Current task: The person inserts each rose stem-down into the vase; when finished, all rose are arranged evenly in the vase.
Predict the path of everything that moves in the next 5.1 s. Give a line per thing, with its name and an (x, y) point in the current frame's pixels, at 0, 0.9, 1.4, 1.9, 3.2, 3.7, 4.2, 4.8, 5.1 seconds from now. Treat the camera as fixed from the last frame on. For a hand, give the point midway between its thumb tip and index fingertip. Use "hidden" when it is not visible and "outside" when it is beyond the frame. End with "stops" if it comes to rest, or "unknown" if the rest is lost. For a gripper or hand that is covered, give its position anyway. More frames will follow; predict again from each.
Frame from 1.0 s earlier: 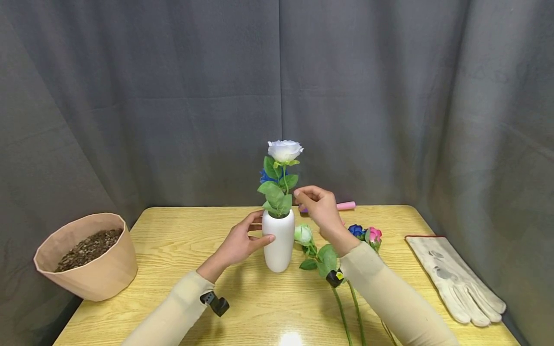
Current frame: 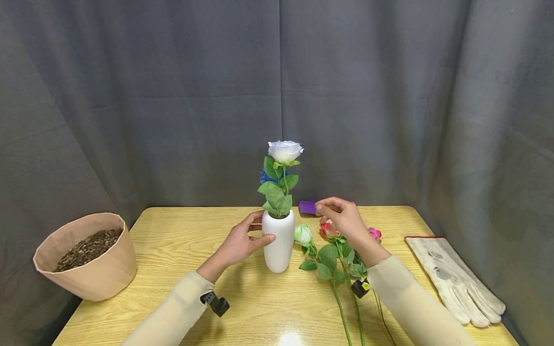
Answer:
right hand: (316, 204) (338, 218) (349, 227) (357, 235) (377, 254) (379, 260) (378, 263) stops

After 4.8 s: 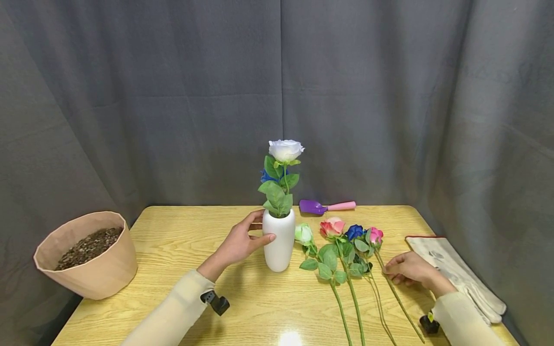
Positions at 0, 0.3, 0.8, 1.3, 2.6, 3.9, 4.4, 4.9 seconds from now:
bright pink rose: (375, 235) (376, 235) (380, 222) (383, 196) (388, 170) (393, 159) (394, 161) (400, 163)
right hand: (379, 266) (379, 266) (381, 251) (375, 228) (359, 202) (352, 186) (350, 184) (352, 181)

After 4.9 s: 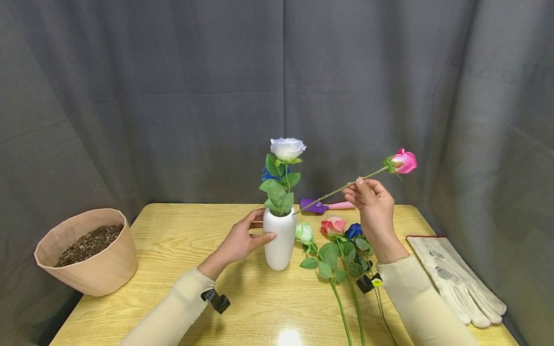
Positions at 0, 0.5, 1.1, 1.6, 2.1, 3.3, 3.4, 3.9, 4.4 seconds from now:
bright pink rose: (402, 162) (401, 163) (393, 156) (365, 159) (351, 157) (324, 160) (323, 159) (310, 161) (309, 166)
right hand: (354, 180) (351, 179) (342, 178) (322, 185) (313, 187) (299, 189) (300, 188) (295, 193) (296, 194)

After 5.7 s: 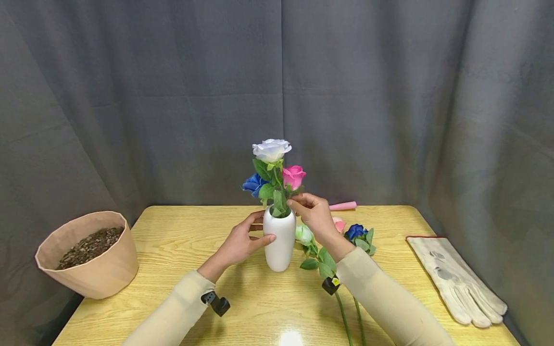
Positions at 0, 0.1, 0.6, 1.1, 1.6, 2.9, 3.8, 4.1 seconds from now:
right hand: (289, 200) (290, 200) (288, 201) (292, 202) (297, 206) (325, 219) (349, 236) (356, 240)

